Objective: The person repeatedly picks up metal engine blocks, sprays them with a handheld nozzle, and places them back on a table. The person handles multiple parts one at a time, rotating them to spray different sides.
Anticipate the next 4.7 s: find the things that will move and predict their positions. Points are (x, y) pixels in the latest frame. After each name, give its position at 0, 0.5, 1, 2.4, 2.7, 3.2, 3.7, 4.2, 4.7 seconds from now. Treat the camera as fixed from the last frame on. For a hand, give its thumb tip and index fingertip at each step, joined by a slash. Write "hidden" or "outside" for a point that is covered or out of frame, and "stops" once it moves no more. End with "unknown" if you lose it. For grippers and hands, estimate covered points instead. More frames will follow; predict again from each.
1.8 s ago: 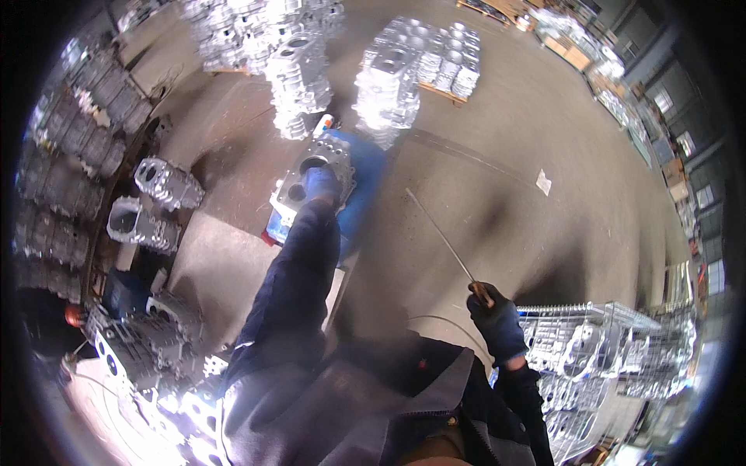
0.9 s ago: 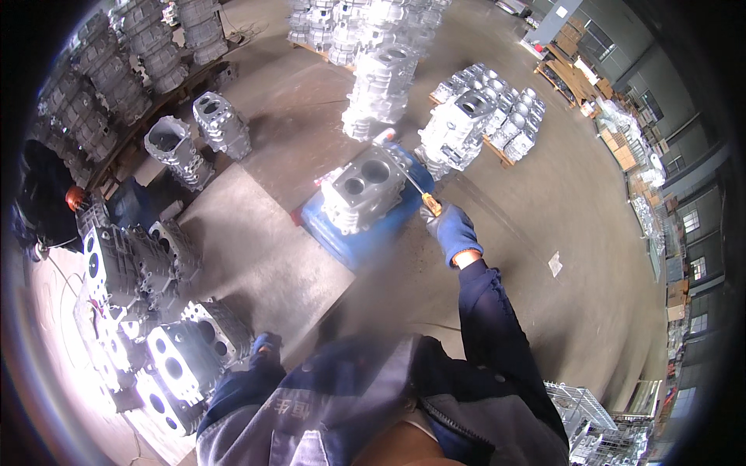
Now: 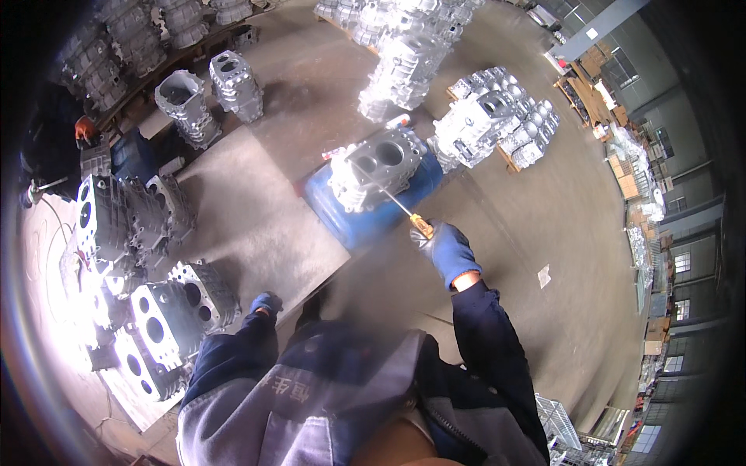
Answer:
air blow gun with orange handle and long nozzle: (417, 221) (436, 251) (445, 201) (386, 277) (424, 293) (410, 280) (414, 292) (412, 290) (417, 272)
left hand: (279, 306)/(276, 306) (281, 300)/(280, 302) (280, 299)/(280, 299) (378, 177)/(377, 159) (350, 186)/(361, 170) (390, 191)/(377, 177) (368, 197)/(367, 160) (374, 198)/(367, 163) (383, 203)/(374, 172)
right hand: (413, 230)/(425, 226) (434, 261)/(444, 260) (436, 209)/(447, 221) (386, 291)/(395, 286) (418, 299)/(419, 299) (408, 288)/(412, 286) (406, 308)/(411, 295) (405, 302)/(407, 297) (411, 284)/(416, 281)

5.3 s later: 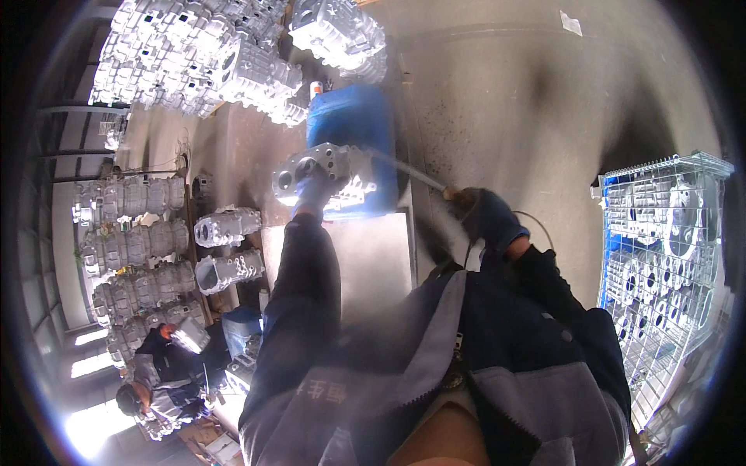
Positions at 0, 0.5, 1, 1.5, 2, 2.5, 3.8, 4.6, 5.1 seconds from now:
air blow gun with orange handle and long nozzle: (451, 193) (448, 205) (428, 186) (447, 214) (440, 230) (446, 200) (425, 202) (435, 179) (426, 184)
left hand: (345, 172)/(320, 165) (347, 174)/(318, 166) (346, 172)/(321, 164) (341, 191)/(321, 171) (322, 211)/(316, 180) (337, 180)/(322, 178) (329, 188)/(316, 178) (327, 188)/(314, 178) (327, 189)/(310, 179)
right hand: (449, 208)/(453, 199) (450, 221)/(453, 215) (438, 203)/(442, 195) (459, 219)/(461, 208) (453, 233)/(454, 222) (453, 213)/(458, 204) (432, 208)/(441, 206) (423, 191)/(421, 191) (425, 187)/(430, 194)

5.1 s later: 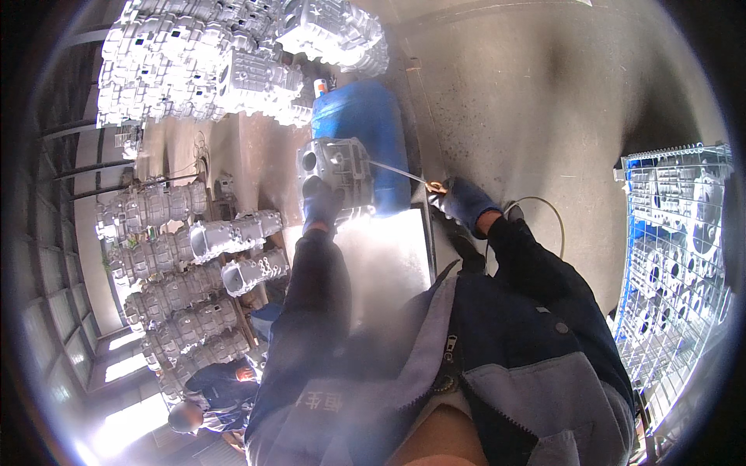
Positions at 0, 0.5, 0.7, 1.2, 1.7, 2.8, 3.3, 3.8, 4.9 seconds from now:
air blow gun with orange handle and long nozzle: (432, 186) (429, 168) (434, 160) (427, 162) (420, 164) (434, 144) (439, 137) (452, 125) (448, 132)
silver cast metal engine housing: (335, 177) (334, 178) (334, 178) (334, 179) (335, 180) (337, 180) (336, 172) (334, 149) (339, 140)
left hand: (337, 192)/(320, 183) (338, 193)/(321, 186) (342, 190)/(322, 182) (341, 189)/(323, 183) (339, 192)/(321, 184) (343, 184)/(329, 183) (314, 155)/(313, 156) (354, 148)/(349, 142) (368, 151)/(366, 148)
right hand: (432, 190)/(438, 196) (430, 180)/(431, 174) (431, 175)/(434, 172) (424, 173)/(426, 171) (425, 175)/(427, 171) (445, 153)/(456, 146) (455, 146)/(444, 138) (467, 141)/(456, 134) (449, 150)/(450, 142)

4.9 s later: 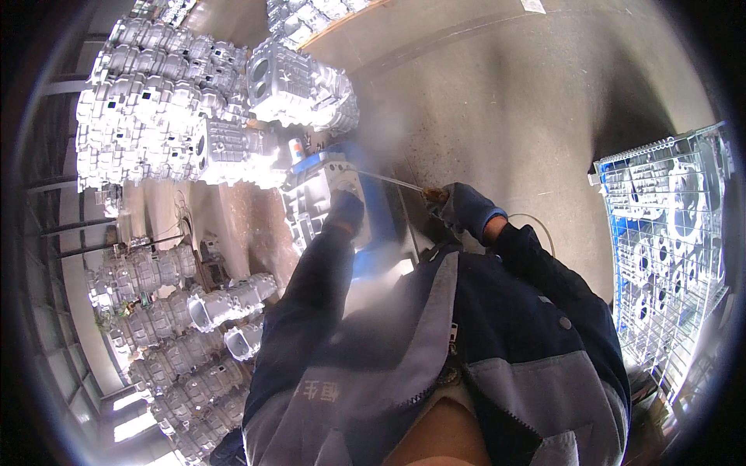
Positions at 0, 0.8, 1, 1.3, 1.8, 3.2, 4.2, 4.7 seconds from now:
air blow gun with orange handle and long nozzle: (430, 192) (429, 188) (430, 183) (428, 181) (414, 187) (414, 218) (347, 198) (347, 229)
silver cast metal engine housing: (324, 205) (326, 205) (327, 204) (325, 204) (321, 208) (332, 235) (311, 246) (325, 242)
left hand: (353, 213)/(351, 209) (346, 191)/(344, 180) (352, 184)/(348, 170) (348, 194)/(347, 180) (347, 197)/(346, 185) (311, 251)/(310, 252) (303, 269)/(288, 261) (315, 268)/(296, 258)
right hand: (434, 211)/(433, 201) (426, 207)/(431, 198) (427, 206)/(429, 199) (432, 205)/(424, 198) (429, 204)/(424, 193) (424, 219)/(415, 219) (353, 220)/(366, 209) (346, 229)/(357, 216)

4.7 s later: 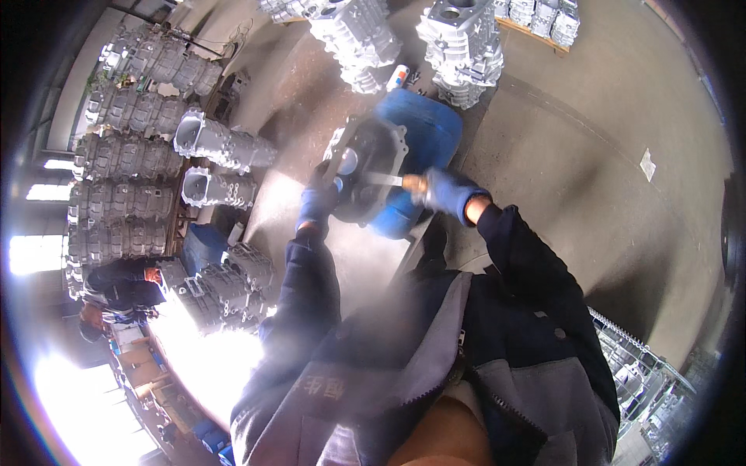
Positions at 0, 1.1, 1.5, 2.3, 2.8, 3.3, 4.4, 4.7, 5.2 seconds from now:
air blow gun with orange handle and long nozzle: (410, 183) (448, 164) (455, 234) (440, 204) (493, 194) (511, 223) (567, 191) (566, 162) (565, 147)
silver cast metal engine housing: (365, 170) (358, 171) (357, 169) (364, 169) (372, 173) (375, 169) (345, 27) outside outside
left hand: (336, 183)/(328, 161) (316, 163)/(322, 158) (315, 166)/(322, 159) (327, 164)/(328, 158) (380, 172)/(373, 161) (341, 162)/(344, 162) (317, 43)/(310, 37) outside outside
right hand: (413, 183)/(426, 180) (445, 178)/(463, 177) (456, 239)/(470, 233) (443, 210)/(451, 210) (485, 214)/(488, 214) (511, 235)/(505, 226) (565, 206)/(560, 197) (565, 177)/(558, 172) (563, 153)/(556, 153)

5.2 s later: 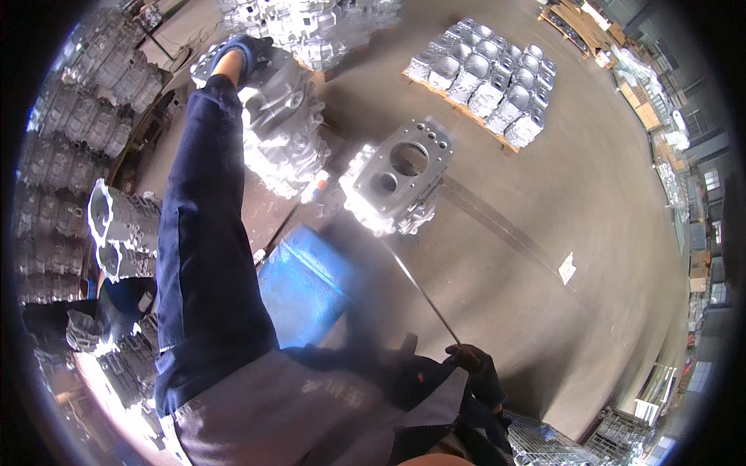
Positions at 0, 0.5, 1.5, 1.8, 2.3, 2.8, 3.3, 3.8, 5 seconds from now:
air blow gun with orange handle and long nozzle: (460, 348) (427, 246) (305, 396) (314, 404) (364, 419) (364, 423) (317, 360) (316, 357) (342, 400)
silver cast metal engine housing: (263, 89) (174, 214) stops
silver cast metal engine housing: hidden hidden (176, 417) (189, 417) (209, 389) (270, 335) (257, 347) stops
left hand: (275, 51)/(264, 49) (216, 231)/(204, 215) (175, 415)/(178, 414) (177, 415)/(181, 412) (213, 371)/(213, 372) (277, 313)/(280, 302) (242, 367)/(239, 360) (259, 391)/(258, 390) (264, 390)/(264, 387)
right hand: (454, 358)/(450, 350) (413, 269)/(423, 267) (308, 408)/(302, 393) (314, 416)/(314, 400) (359, 427)/(360, 413) (357, 431)/(371, 423) (310, 373)/(326, 358) (310, 372)/(322, 353) (338, 412)/(355, 402)

